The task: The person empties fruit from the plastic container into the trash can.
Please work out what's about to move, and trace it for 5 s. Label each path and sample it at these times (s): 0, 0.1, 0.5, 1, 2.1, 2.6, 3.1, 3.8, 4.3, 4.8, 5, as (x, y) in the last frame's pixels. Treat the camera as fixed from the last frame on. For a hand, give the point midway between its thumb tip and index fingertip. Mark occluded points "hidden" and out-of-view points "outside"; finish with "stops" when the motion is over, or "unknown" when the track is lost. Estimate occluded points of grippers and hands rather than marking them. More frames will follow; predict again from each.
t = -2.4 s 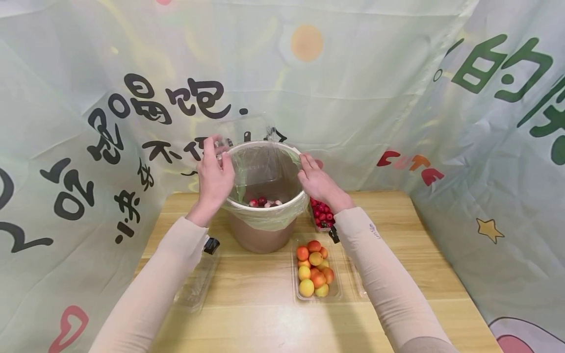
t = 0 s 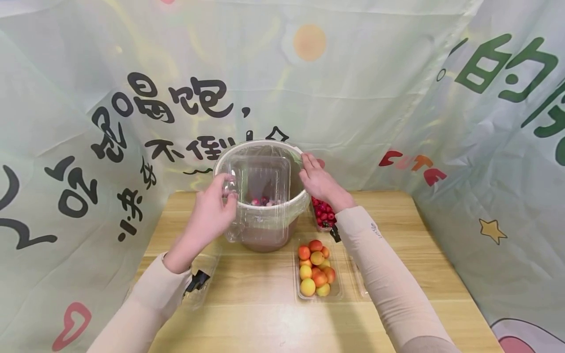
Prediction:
empty clear plastic container: (259, 199) (258, 202) (259, 213) (253, 228) (252, 259) (255, 269) (258, 278) (257, 284) stops
left hand: (239, 188) (239, 190) (239, 203) (234, 219) (239, 245) (242, 259) (244, 267) (243, 272) (241, 272) (239, 270) (241, 266)

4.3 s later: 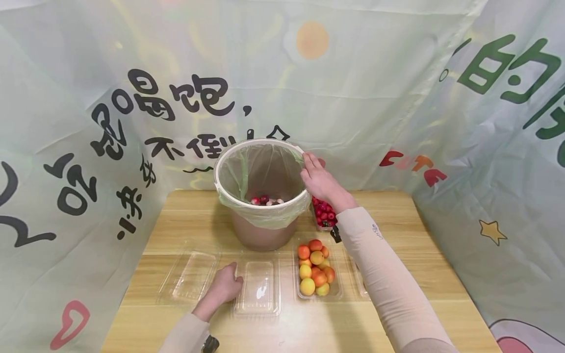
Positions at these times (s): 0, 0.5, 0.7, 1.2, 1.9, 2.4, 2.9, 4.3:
left hand: (241, 272) (239, 269) (242, 266) (270, 260) (296, 271) (301, 272) (303, 270) (297, 272)

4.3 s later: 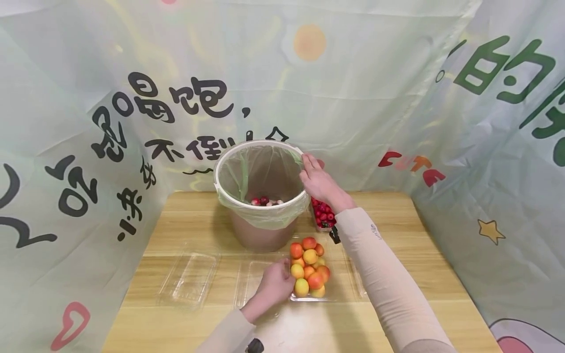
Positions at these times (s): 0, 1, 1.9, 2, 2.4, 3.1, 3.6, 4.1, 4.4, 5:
clear plastic apricot container: (310, 269) (297, 273) (287, 261) (287, 260) (283, 255) (275, 211) (264, 180) (257, 167) (253, 162) (253, 156)
left hand: (296, 272) (279, 274) (264, 259) (263, 259) (262, 254) (254, 214) (245, 185) (242, 169) (238, 168) (237, 163)

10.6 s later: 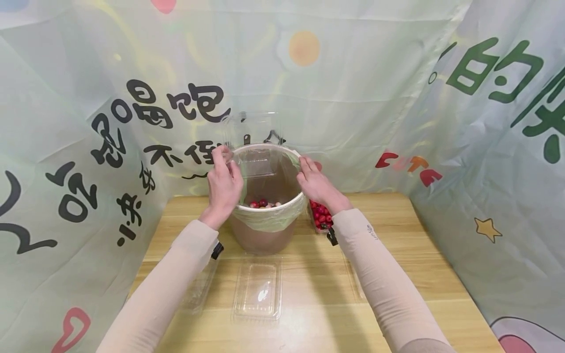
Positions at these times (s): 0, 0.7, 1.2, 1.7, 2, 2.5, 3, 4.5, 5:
clear plastic apricot container: (251, 146) (254, 152) (264, 178) (272, 203) (274, 213) (283, 237) (297, 260) (308, 283) (310, 291)
left hand: (234, 156) (234, 164) (245, 190) (252, 215) (255, 223) (264, 245) (278, 264) (293, 286) (293, 290)

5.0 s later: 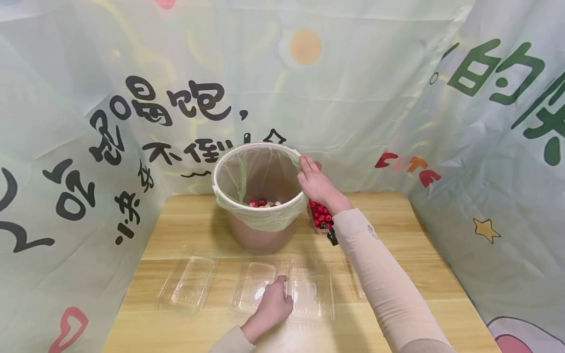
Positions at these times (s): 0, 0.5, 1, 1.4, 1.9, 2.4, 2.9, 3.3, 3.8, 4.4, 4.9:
left hand: (292, 289) (292, 291) (293, 293) (286, 273) (234, 188) (222, 160) (228, 164) stops
right hand: (305, 163) (305, 163) (304, 163) (309, 159) (336, 168) (351, 186) (354, 200) (354, 209) (349, 216) stops

